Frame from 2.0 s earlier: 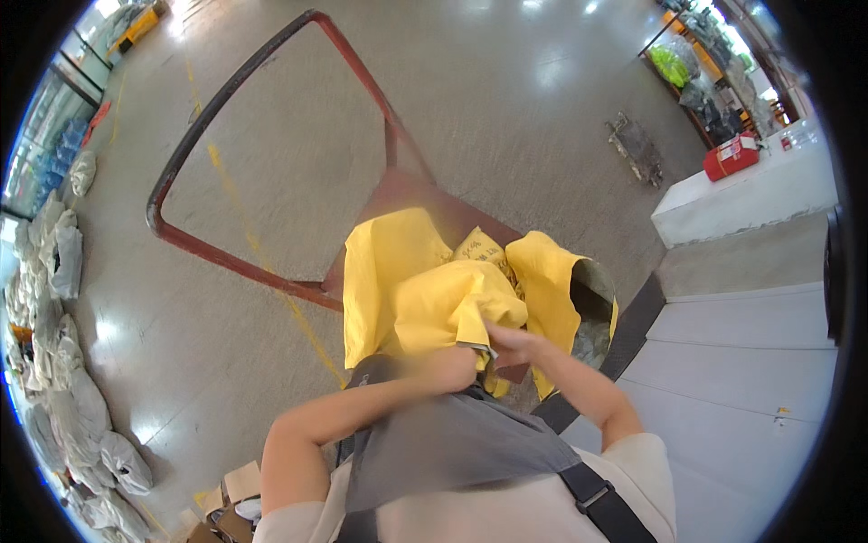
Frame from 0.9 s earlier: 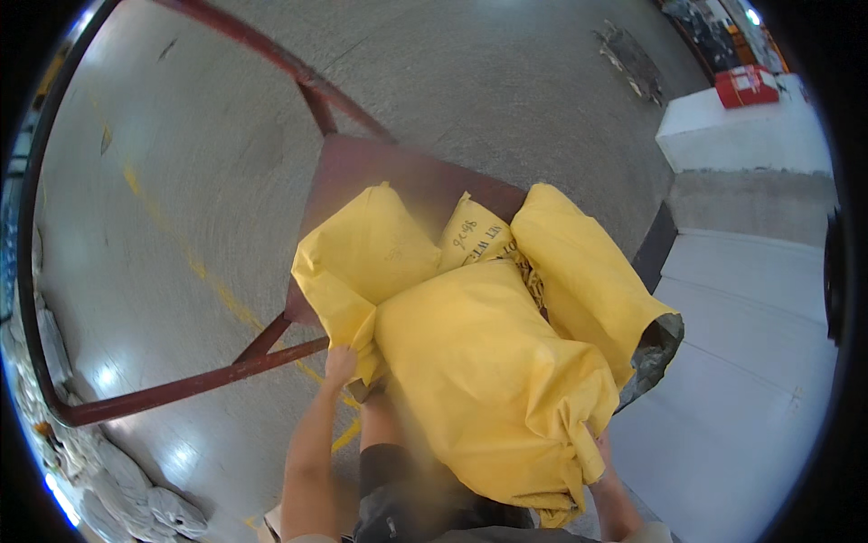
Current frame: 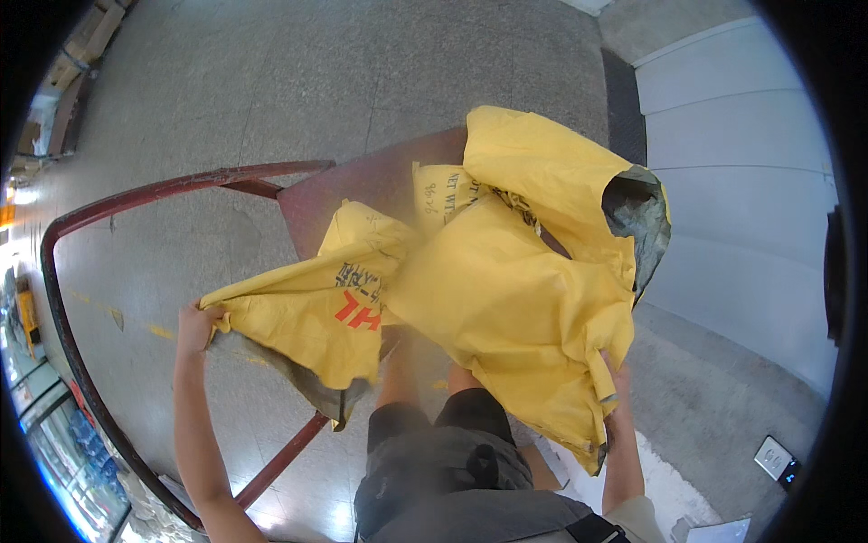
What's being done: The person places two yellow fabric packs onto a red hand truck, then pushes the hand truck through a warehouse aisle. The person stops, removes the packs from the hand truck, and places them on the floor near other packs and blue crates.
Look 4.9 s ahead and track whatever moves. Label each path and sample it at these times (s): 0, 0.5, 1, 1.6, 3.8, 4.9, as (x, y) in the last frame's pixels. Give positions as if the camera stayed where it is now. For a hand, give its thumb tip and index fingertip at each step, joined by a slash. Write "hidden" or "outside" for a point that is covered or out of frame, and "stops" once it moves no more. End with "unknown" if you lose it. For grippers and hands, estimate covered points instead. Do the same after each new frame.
crumpled yellow sack: (515, 312) (500, 303) (469, 316) (373, 342) (412, 254) (417, 246)
yellow sack with red logo: (325, 299) (322, 316) (333, 354) (353, 379) (360, 389) (379, 358)
left hand: (219, 313)/(217, 305) (371, 268)/(362, 260) (338, 319)/(336, 315) (339, 341)/(337, 337) (491, 309)/(485, 302) (409, 389)/(397, 385)
right hand: (601, 351)/(596, 346) (584, 357)/(584, 351) (547, 376)/(554, 360) (385, 387)/(405, 365) (453, 320)/(458, 300) (577, 268)/(585, 237)

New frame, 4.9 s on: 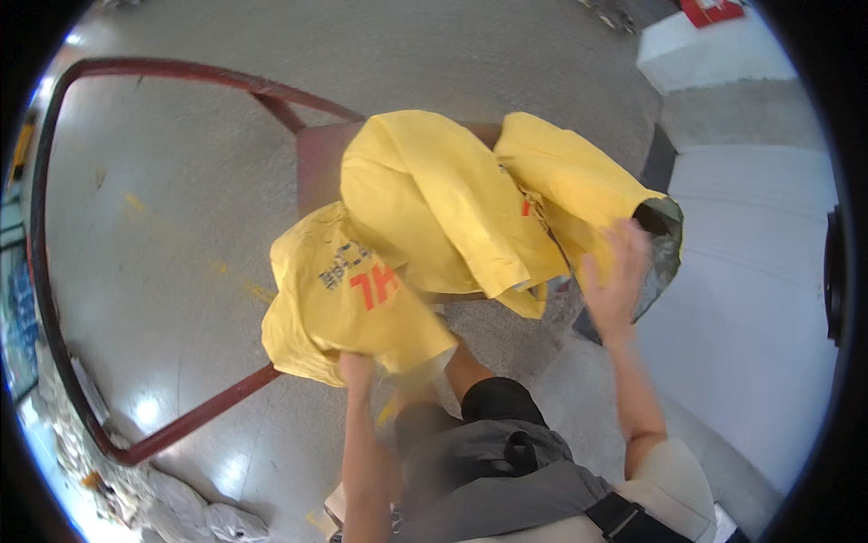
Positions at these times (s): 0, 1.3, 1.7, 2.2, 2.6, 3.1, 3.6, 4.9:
red hand truck: (319, 197) (319, 197) (320, 196) (311, 190) (315, 182) (326, 187) (317, 199) (183, 207)
crumpled yellow sack: (434, 204) (434, 204) (417, 198) (401, 192) (397, 198) (411, 194) (389, 184) (199, 223)
yellow sack with red logo: (346, 299) (224, 458) (159, 406) (133, 369) (161, 341) (158, 344) (130, 312) (64, 357)
open yellow sack with grey lining: (583, 197) (583, 197) (181, 507) (41, 396) (29, 328) (28, 259) hidden hidden
left hand: (363, 346)/(351, 339) (255, 514)/(262, 506) (173, 481)/(179, 477) (110, 400)/(114, 399) (47, 232)/(48, 213) (78, 142)/(84, 134) (74, 134)/(81, 126) (32, 204)/(30, 201)
right hand: (587, 260)/(607, 228) (126, 401)/(120, 356) (62, 294)/(69, 244) (67, 300)/(67, 268) (91, 356)/(104, 368) (105, 366)/(113, 373) (94, 360)/(103, 361) (58, 374)/(57, 385)

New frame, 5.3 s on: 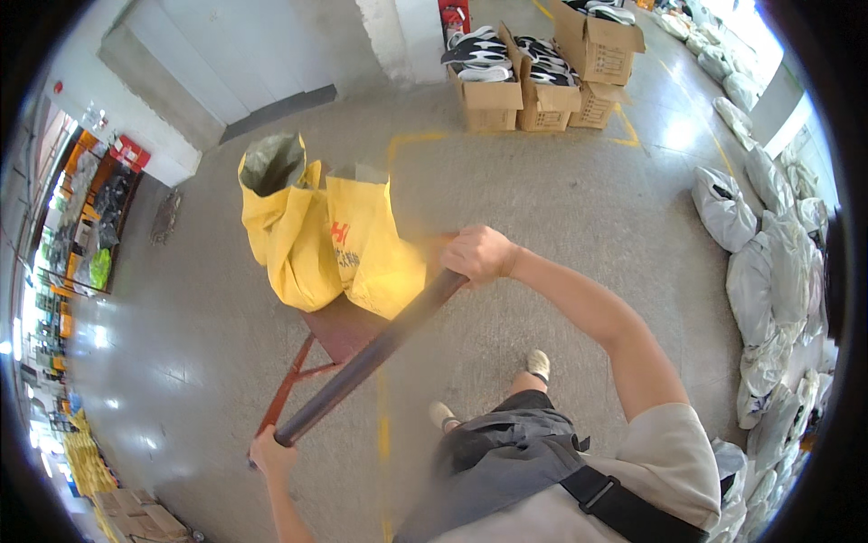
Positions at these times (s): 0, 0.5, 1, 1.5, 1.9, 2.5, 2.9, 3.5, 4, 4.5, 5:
red hand truck: (350, 329) (381, 261) (374, 186) (441, 128) (442, 91) (383, 71) (341, 57) (285, 77) (221, 115) (162, 178) (117, 251)
crumpled yellow sack: (302, 254) (317, 190) (296, 124) (366, 79) (377, 53) (322, 57) (287, 61) (241, 90) (185, 127) (135, 186) (98, 253)
yellow sack with red logo: (369, 244) (396, 177) (381, 128) (416, 98) (413, 71) (355, 62) (310, 56) (256, 72) (204, 108) (152, 167) (113, 231)
open yellow sack with grey lining: (274, 183) (271, 133) (250, 71) (313, 42) (325, 27) (274, 53) (241, 68) (200, 99) (155, 133) (115, 185) (81, 248)
left hand: (288, 443)/(278, 438) (379, 425)/(363, 422) (482, 415)/(465, 416) (591, 247)/(597, 260) (588, 169)/(586, 164) (492, 79)/(483, 71) (394, 49)/(389, 42) (303, 64)/(297, 61) (230, 110)/(225, 111) (154, 214)/(149, 215) (114, 292)/(110, 295)
right hand: (454, 274)/(458, 265) (520, 172)/(521, 160) (541, 93)/(551, 80) (549, 53)/(555, 45) (518, 27)/(517, 19) (431, 8)/(426, 4) (354, 12)/(349, 7) (285, 45)/(279, 44) (228, 86)/(222, 86) (169, 153)/(162, 152) (125, 218)/(122, 218)

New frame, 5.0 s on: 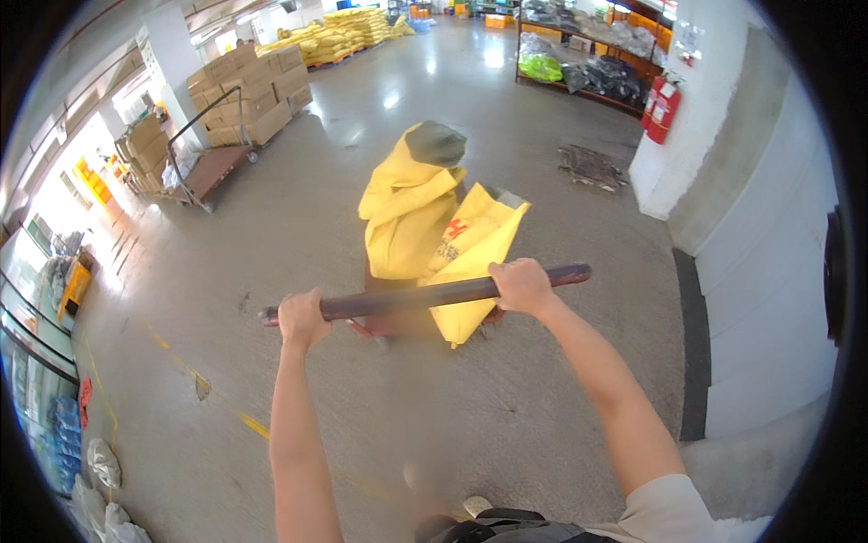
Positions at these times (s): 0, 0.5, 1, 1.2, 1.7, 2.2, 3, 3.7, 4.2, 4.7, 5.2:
red hand truck: (414, 296) (341, 172) (358, 113) (362, 101) (364, 76) (381, 63) (400, 47) (426, 38) (428, 32) (432, 29) (441, 26)
crumpled yellow sack: (407, 228) (351, 130) (367, 87) (371, 78) (372, 60) (388, 50) (403, 37) (427, 30) (428, 25) (431, 23) (439, 20)
yellow sack with red logo: (472, 255) (388, 145) (391, 96) (392, 86) (389, 65) (402, 55) (417, 39) (440, 33) (440, 27) (442, 24) (449, 22)
open yellow sack with grey lining: (414, 160) (357, 90) (375, 61) (379, 55) (379, 43) (395, 35) (406, 26) (430, 21) (429, 17) (431, 16) (438, 14)
left hand: (324, 315)/(317, 306) (299, 189)/(295, 182) (309, 126)/(308, 120) (315, 112)/(314, 108) (331, 86)/(331, 82) (349, 71)/(349, 68) (384, 52)/(385, 52) (406, 42)/(404, 42) (414, 36)/(412, 35) (423, 31)/(422, 31) (431, 28)/(430, 28)
right hand: (500, 294)/(502, 280) (412, 169)/(414, 160) (388, 116)/(390, 108) (387, 104)/(389, 96) (387, 77)/(389, 73) (399, 62)/(400, 60) (425, 48)/(426, 47) (443, 38)/(443, 39) (447, 33)/(448, 33) (453, 30)/(453, 29) (457, 27)/(457, 26)

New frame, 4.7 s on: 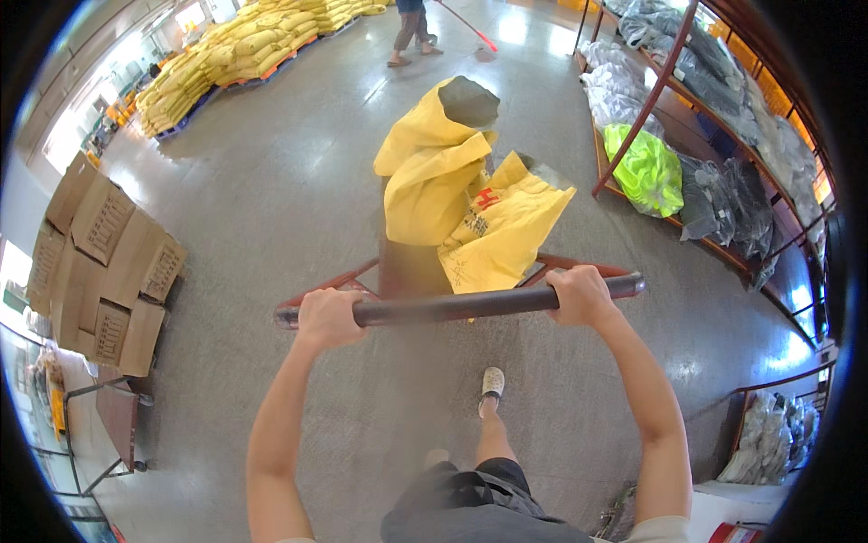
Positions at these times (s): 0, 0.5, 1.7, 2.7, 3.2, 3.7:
red hand truck: (427, 282) (488, 147) (491, 42) (392, 11) (361, 2) outside
crumpled yellow sack: (431, 194) (482, 92) (474, 19) outside outside outside
yellow sack with red logo: (502, 228) (534, 113) (506, 26) outside outside outside
open yellow sack with grey lining: (437, 118) (483, 46) outside outside outside outside
left hand: (360, 327)/(357, 309) (429, 178)/(426, 167) (475, 51)/(472, 45) (368, 19)/(366, 18) (334, 11)/(334, 10) (326, 4)/(326, 3)
right hand: (554, 307)/(555, 292) (565, 162)/(567, 154) (540, 47)/(538, 45) (428, 10)/(430, 6) outside outside

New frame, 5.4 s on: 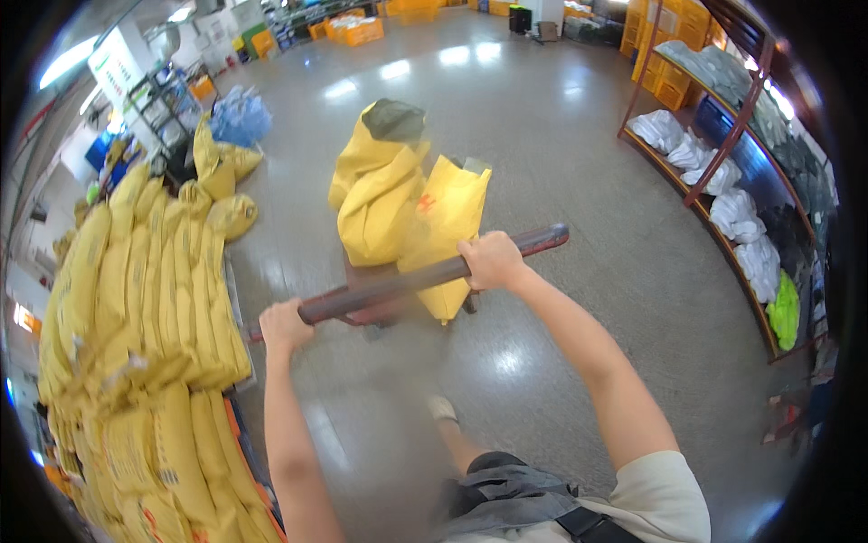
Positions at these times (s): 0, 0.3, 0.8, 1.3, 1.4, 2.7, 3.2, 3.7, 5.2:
red hand truck: (391, 288) (366, 176) (347, 95) (348, 54) (348, 52) (338, 12) (332, 7) (325, 3) outside
crumpled yellow sack: (377, 214) (356, 125) (338, 69) (342, 39) (343, 37) (334, 5) (327, 2) outside outside
yellow sack with red logo: (443, 228) (407, 129) (375, 65) (369, 36) (369, 34) (349, 3) outside outside outside
open yellow sack with grey lining: (376, 143) (354, 78) (331, 43) (338, 22) (340, 20) outside outside outside outside
left hand: (307, 329)/(303, 320) (315, 203)/(310, 197) (332, 106)/(329, 105) (333, 64)/(330, 63) (333, 62)/(331, 61) (324, 18)/(323, 18) (321, 12)/(320, 12) (316, 8)/(315, 7) (301, 1)/(300, 2)
right hand: (474, 281)/(475, 268) (440, 157)/(438, 148) (418, 76)/(416, 70) (392, 45)/(393, 39) (391, 44)/(392, 37) (359, 6)/(358, 5) (351, 2)/outside outside outside

